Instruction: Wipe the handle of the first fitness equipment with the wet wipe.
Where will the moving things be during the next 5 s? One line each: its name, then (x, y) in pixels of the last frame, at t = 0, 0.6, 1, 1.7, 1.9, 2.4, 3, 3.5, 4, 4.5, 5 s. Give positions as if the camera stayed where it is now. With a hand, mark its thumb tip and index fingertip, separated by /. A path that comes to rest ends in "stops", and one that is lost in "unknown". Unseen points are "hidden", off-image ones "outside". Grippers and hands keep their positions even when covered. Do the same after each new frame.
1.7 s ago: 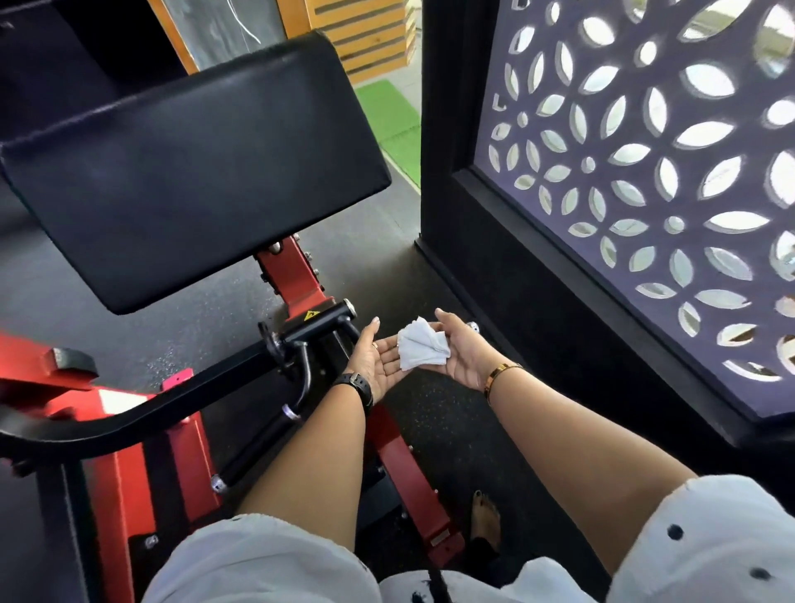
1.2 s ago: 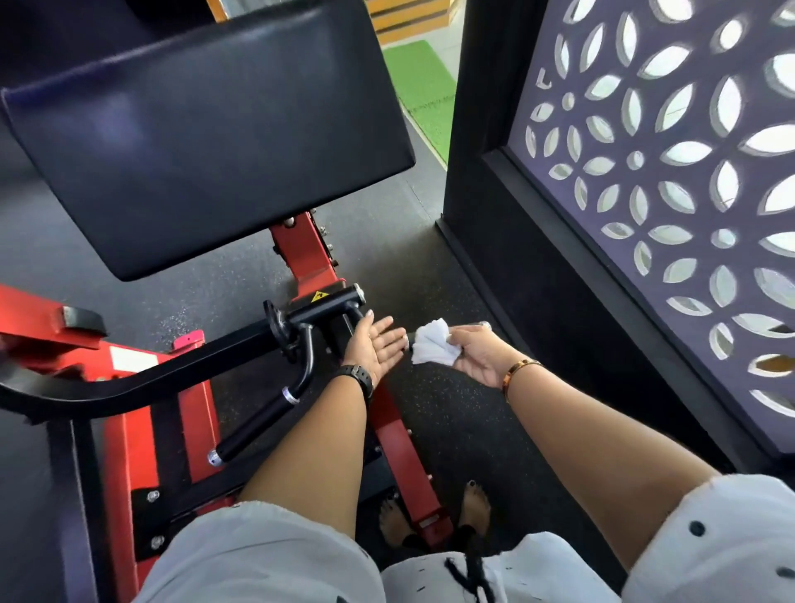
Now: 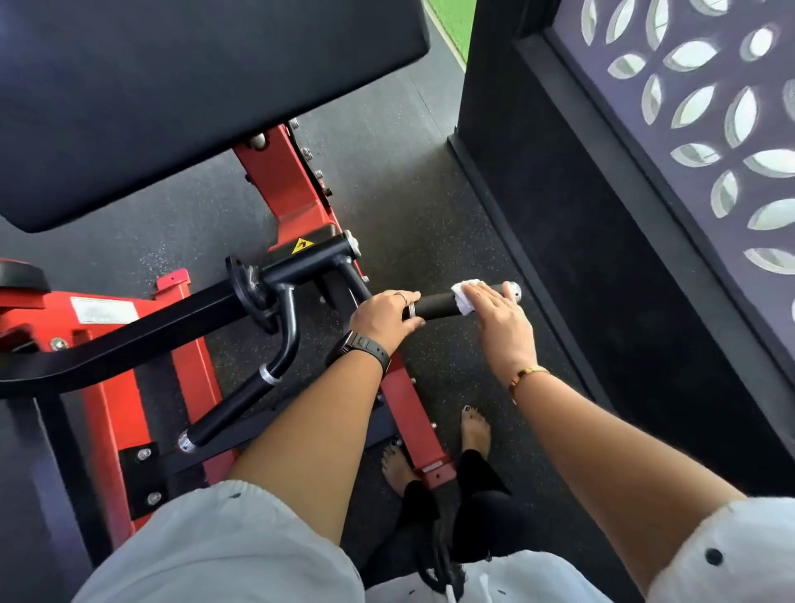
white wet wipe: (466, 296) hidden hidden (468, 294) (508, 276) (506, 283) (508, 293) (474, 282) (463, 300) (468, 301) (468, 341)
left hand: (421, 315)/(417, 287) (420, 315)/(414, 281) (418, 316)/(412, 276) (431, 323)/(435, 282) (432, 323)/(435, 281) (447, 336)/(436, 284) (449, 338)/(438, 285) (431, 335)/(427, 284) (401, 336)/(392, 286) (414, 335)/(408, 283) (417, 338)/(420, 286)
right hand: (488, 317)/(467, 292) (450, 308)/(441, 290) (451, 313)/(441, 291) (494, 340)/(471, 293) (508, 320)/(498, 276) (501, 294)/(500, 270) (505, 277)/(494, 280) (483, 281)/(481, 287) (499, 317)/(469, 289) (491, 319)/(455, 300) (477, 350)/(465, 335)

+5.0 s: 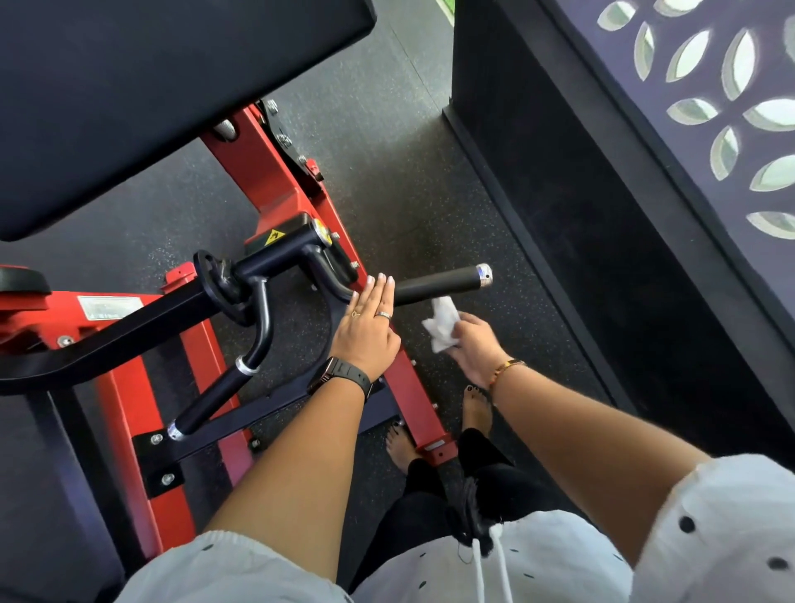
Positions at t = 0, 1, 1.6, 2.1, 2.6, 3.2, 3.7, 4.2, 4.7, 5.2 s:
white wet wipe: (442, 324) (463, 267) (408, 282) (361, 304) (390, 279) hidden hidden hidden hidden (412, 274)
left hand: (386, 325)/(386, 272) (384, 322)/(386, 273) (369, 321)/(353, 268) (358, 320)/(340, 269) (390, 316)/(386, 268) (391, 314)/(386, 263) (389, 313)/(384, 263) (389, 314)/(384, 263) (389, 316)/(382, 263) (382, 293)/(386, 259)
right hand: (450, 334)/(440, 319) (479, 279)/(461, 261) (433, 305)/(423, 272) (394, 310)/(375, 291) (409, 318)/(391, 278) (424, 310)/(403, 279) (423, 302)/(403, 271) (419, 301)/(399, 274) (424, 302)/(401, 276) (435, 314)/(401, 282)

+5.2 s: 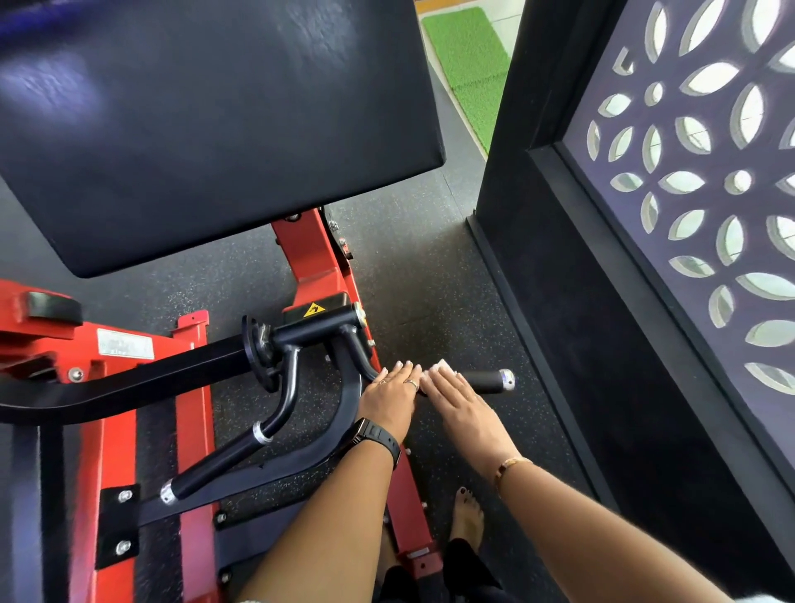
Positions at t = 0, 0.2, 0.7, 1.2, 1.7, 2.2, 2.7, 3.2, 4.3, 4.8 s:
white wet wipe: (441, 368) (468, 381) (438, 372) (426, 371) (459, 374) (495, 377) (502, 363) (510, 375) (433, 363) (326, 315)
left hand: (410, 381)/(417, 349) (420, 384)/(418, 351) (412, 385)/(416, 345) (403, 384)/(415, 346) (418, 388)/(415, 346) (434, 398)/(448, 355) (439, 396)/(452, 355) (438, 394)/(451, 353) (402, 364)/(408, 351) (276, 277)/(321, 301)
right hand: (457, 410)/(429, 374) (500, 424)/(465, 381) (453, 379)/(434, 348) (436, 420)/(409, 391) (434, 388)/(418, 355) (506, 397)/(493, 367) (510, 378)/(504, 364) (515, 389)/(505, 370) (444, 380)/(432, 369) (346, 335)/(342, 302)

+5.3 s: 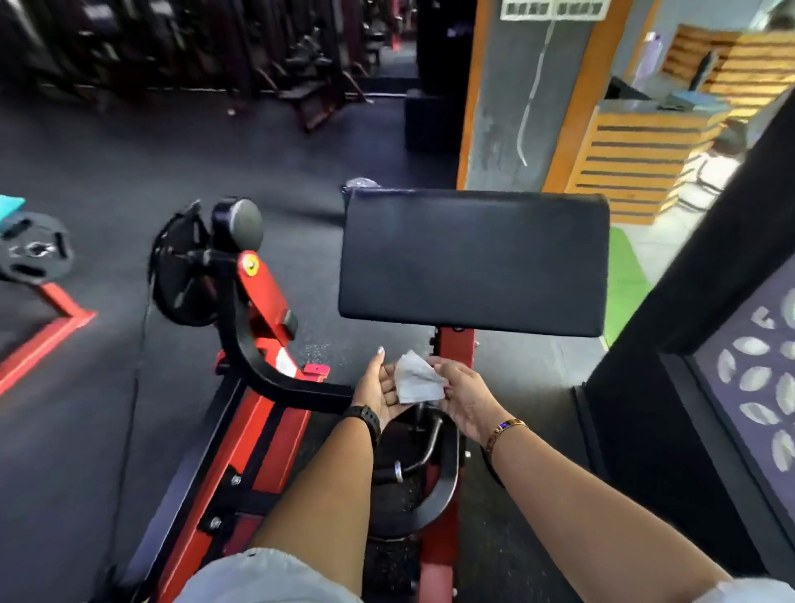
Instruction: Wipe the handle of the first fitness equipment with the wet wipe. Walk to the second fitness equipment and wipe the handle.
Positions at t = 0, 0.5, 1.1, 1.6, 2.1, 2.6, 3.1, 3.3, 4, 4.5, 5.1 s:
white wet wipe: (419, 379) (337, 436) outside hidden hidden hidden outside outside outside outside outside
left hand: (382, 350)/(405, 369) (289, 420)/(321, 423) outside unknown
right hand: (432, 370)/(423, 364) (354, 405)/(343, 416) outside unknown

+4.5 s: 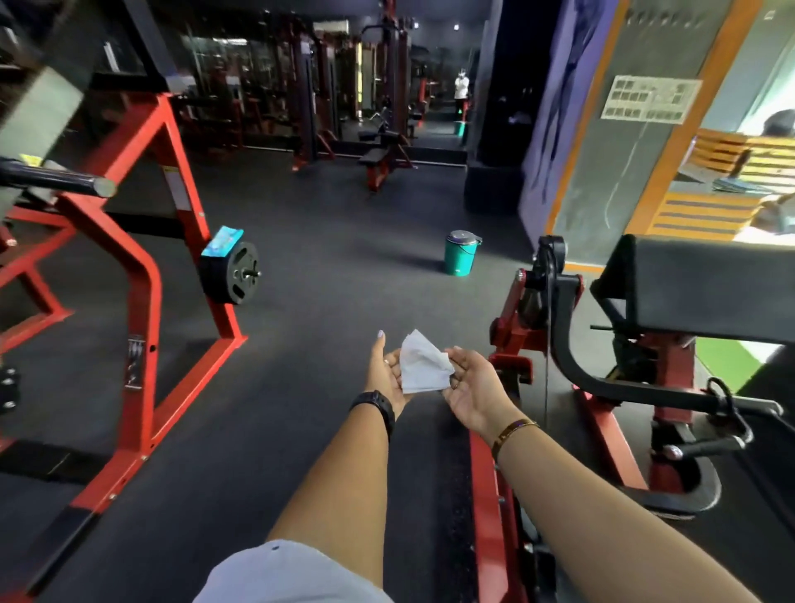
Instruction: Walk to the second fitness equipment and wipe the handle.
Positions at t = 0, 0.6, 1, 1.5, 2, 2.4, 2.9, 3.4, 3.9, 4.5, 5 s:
white wet wipe: (425, 364) (102, 372) outside outside outside outside outside outside outside outside outside
left hand: (388, 331)/(418, 349) (30, 357)/(92, 360) outside outside outside outside outside outside outside outside outside
right hand: (451, 354)/(445, 355) (130, 348)/(123, 353) outside outside outside outside outside outside outside outside outside

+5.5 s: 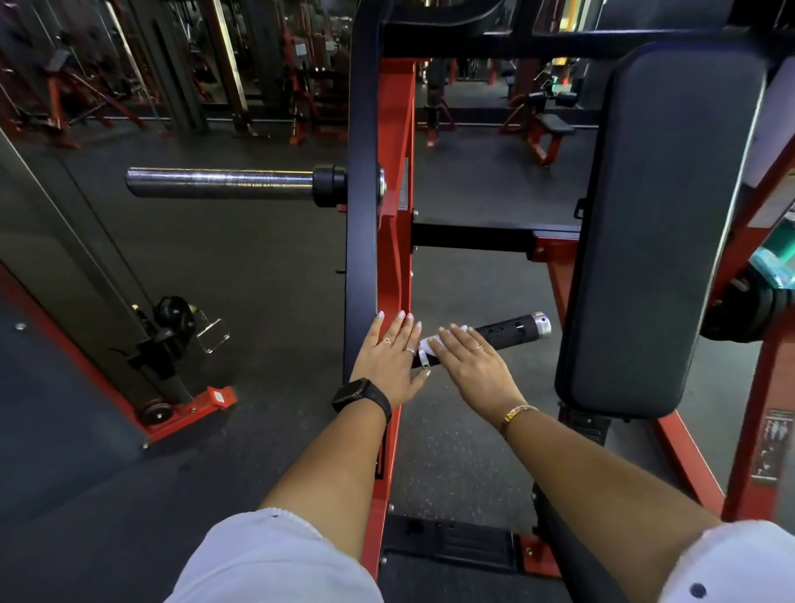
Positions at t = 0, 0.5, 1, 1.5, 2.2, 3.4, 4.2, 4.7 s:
white wet wipe: (429, 344) (436, 341) (443, 338) (455, 339) (504, 310) (522, 320) (543, 314) (533, 315)
left hand: (427, 361)/(414, 316) (428, 362)/(418, 320) (426, 363)/(422, 325) (431, 361)/(425, 323) (446, 359)/(443, 320) (448, 358)/(445, 320) (464, 362)/(457, 327) (464, 362)/(458, 325)
right hand: (458, 368)/(437, 339) (453, 363)/(436, 340) (458, 378)/(430, 345) (472, 378)/(443, 349) (516, 350)/(501, 312) (551, 359)/(531, 317) (542, 323)/(544, 299) (530, 333)/(532, 299)

